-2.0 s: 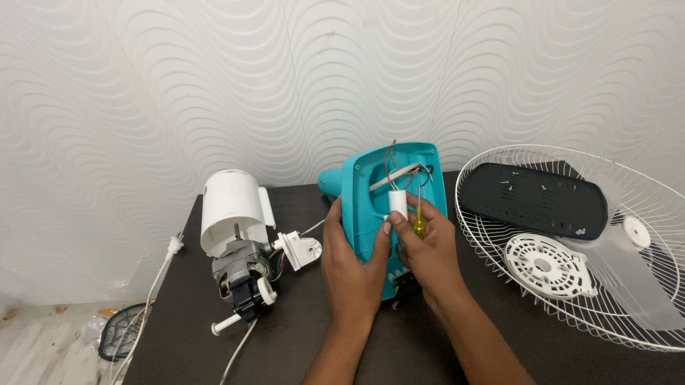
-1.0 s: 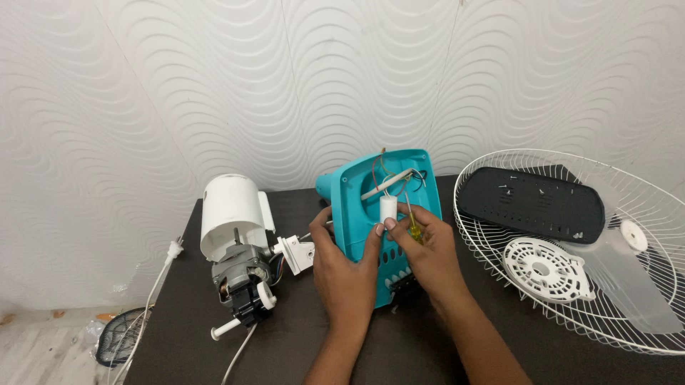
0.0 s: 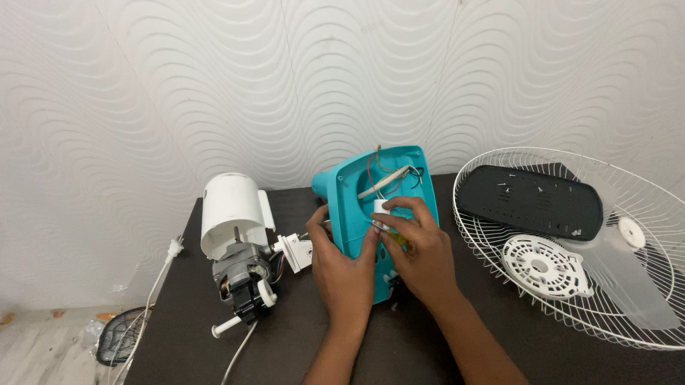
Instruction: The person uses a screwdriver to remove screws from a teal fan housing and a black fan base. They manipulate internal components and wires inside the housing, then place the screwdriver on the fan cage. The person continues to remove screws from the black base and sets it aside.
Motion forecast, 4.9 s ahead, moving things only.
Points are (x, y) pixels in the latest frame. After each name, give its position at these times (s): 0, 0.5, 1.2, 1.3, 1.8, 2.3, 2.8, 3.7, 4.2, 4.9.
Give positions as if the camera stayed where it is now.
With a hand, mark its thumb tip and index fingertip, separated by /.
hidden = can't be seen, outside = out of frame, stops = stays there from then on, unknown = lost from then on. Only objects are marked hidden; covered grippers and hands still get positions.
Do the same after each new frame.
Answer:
yellow-handled screwdriver: (396, 236) (404, 241) (404, 244) (405, 243) (398, 238) (406, 234) (410, 239) (412, 226) (392, 234) (388, 233)
left hand: (376, 226)/(331, 209) (360, 224)/(335, 204) (354, 222)/(335, 207) (356, 224)/(330, 206) (369, 232)/(369, 215) (369, 232)/(367, 220) (368, 230)/(364, 220) (367, 232)/(363, 220) stops
right hand: (379, 234)/(375, 215) (380, 232)/(378, 216) (379, 238)/(381, 226) (381, 238)/(383, 226) (384, 236)/(377, 225) (381, 234)/(388, 214) (414, 255)/(407, 235) (413, 245)/(388, 227) (401, 243)/(403, 223) (381, 241)/(408, 237)

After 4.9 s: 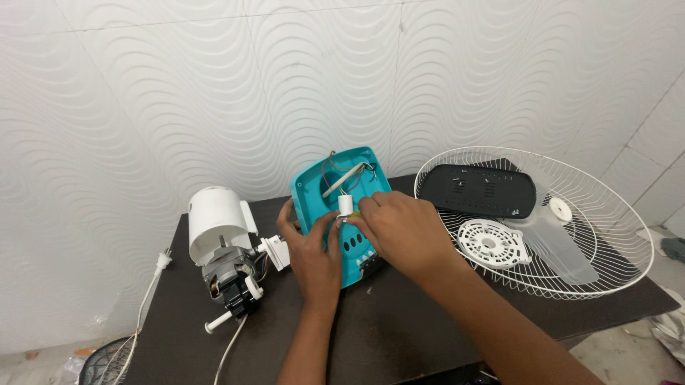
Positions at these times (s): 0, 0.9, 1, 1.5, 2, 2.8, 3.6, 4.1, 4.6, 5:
right hand: (350, 222)/(372, 217) (355, 218)/(372, 210) (351, 222)/(377, 218) (353, 218)/(375, 213) (368, 219)/(374, 209) (357, 220)/(385, 221) (357, 226)/(372, 215) (354, 228)/(367, 219) (356, 222)/(365, 208) (350, 223)/(367, 217)

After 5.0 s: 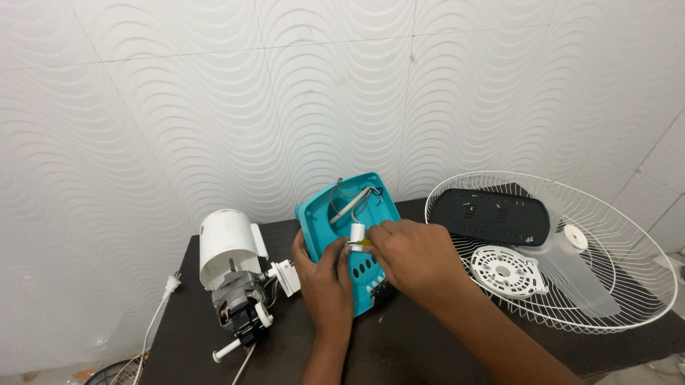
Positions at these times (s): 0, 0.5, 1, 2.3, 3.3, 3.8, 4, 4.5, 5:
teal fan housing: (353, 242) (354, 243) (353, 242) (359, 245) (372, 249) stops
yellow-handled screwdriver: (365, 243) (364, 244) (362, 244) (377, 242) (371, 235) (384, 246) (394, 258) (396, 261) (378, 257)
left hand: (347, 249)/(343, 238) (348, 249)/(343, 240) (347, 249)/(343, 240) (340, 250)/(337, 232) (352, 250)/(349, 235) (359, 254)/(354, 240) (368, 258)/(359, 245) stops
right hand: (363, 250)/(380, 244) (362, 249)/(384, 249) (365, 242)/(382, 250) (357, 258)/(378, 238) (370, 252)/(365, 217) (386, 257)/(390, 244) (394, 270)/(397, 255) (395, 272)/(394, 258) (376, 266)/(394, 274)

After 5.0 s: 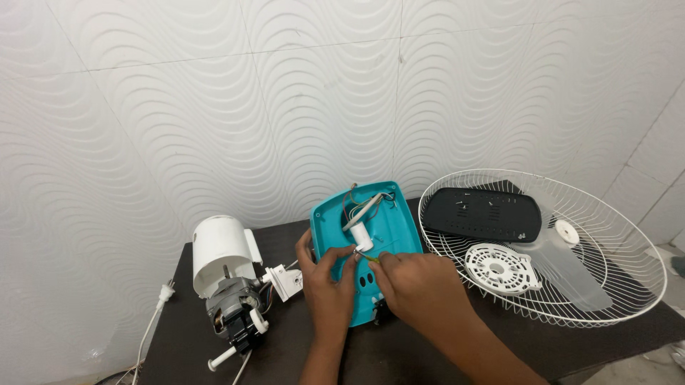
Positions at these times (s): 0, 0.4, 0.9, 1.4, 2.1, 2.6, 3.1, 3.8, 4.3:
yellow-handled screwdriver: (372, 259) (373, 254) (376, 256) (373, 253) (369, 253) (400, 256) (385, 301) (375, 292) (370, 294)
black push-button switch block: (381, 309) (381, 309) (381, 309) (381, 309) (381, 309) (381, 309) (392, 303) (380, 282) (374, 282)
left hand: (359, 256)/(353, 251) (358, 256)/(352, 251) (356, 256)/(351, 250) (356, 256)/(350, 250) (355, 255)/(350, 252) (359, 255)/(345, 242) (334, 288)/(323, 262) (344, 310)/(336, 277) (333, 313)/(336, 280)
right hand: (371, 267)/(390, 275) (375, 254)/(395, 274) (374, 266)/(384, 259) (371, 272)/(372, 256) (366, 258)/(377, 258) (407, 263)/(409, 265) (387, 315)/(383, 293) (381, 295)/(371, 274) (380, 292)/(368, 272)

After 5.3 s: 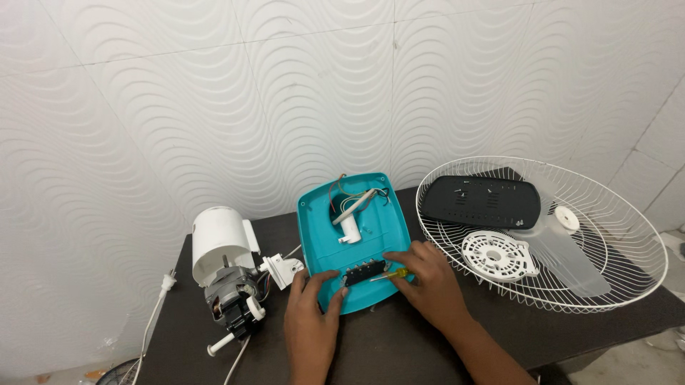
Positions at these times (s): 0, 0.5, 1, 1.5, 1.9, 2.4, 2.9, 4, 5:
yellow-handled screwdriver: (393, 275) (375, 288) (377, 289) (372, 298) (377, 293) (384, 297) (384, 302) (385, 297) (387, 295)
left hand: (345, 294)/(333, 274) (350, 294)/(335, 270) (342, 291)/(336, 276) (335, 294)/(331, 273) (332, 296)/(329, 276) (329, 295)/(329, 272) (354, 297)/(341, 274) (341, 297)/(334, 281) (343, 296)/(338, 283)
right hand: (389, 280)/(387, 254) (373, 278)/(371, 258) (373, 280)/(370, 260) (372, 282)/(368, 265) (372, 284)/(376, 257) (377, 286)/(379, 261) (375, 283)/(377, 265) (378, 280)/(383, 268) (381, 280)/(384, 267)

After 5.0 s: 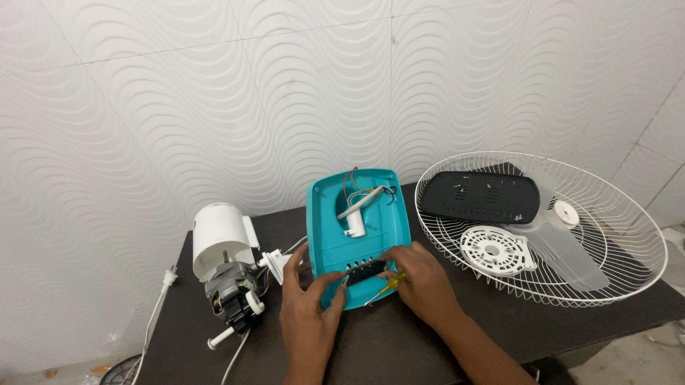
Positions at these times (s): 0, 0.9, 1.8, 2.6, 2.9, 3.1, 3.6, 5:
teal fan housing: (359, 238) (352, 240) (349, 240) (342, 238) (341, 239) (337, 241) (336, 242) (348, 236)
yellow-handled screwdriver: (387, 289) (361, 307) (368, 312) (392, 290) (395, 290) (388, 294) (387, 291) (391, 284)
black push-button switch block: (365, 271) (354, 279) (354, 277) (360, 266) (360, 268) (358, 269) (358, 268) (361, 264)
left hand: (343, 290)/(338, 277) (342, 294)/(336, 277) (348, 295)/(337, 275) (340, 284)/(333, 275) (341, 279)/(333, 265) (339, 284)/(331, 270) (342, 286)/(335, 270) (350, 288)/(326, 260)
right hand: (381, 274)/(384, 262) (355, 285)/(352, 267) (357, 288)/(352, 267) (377, 273)/(383, 253) (378, 273)/(387, 258) (378, 272)/(388, 260) (379, 266)/(372, 246) (388, 266)/(381, 241)

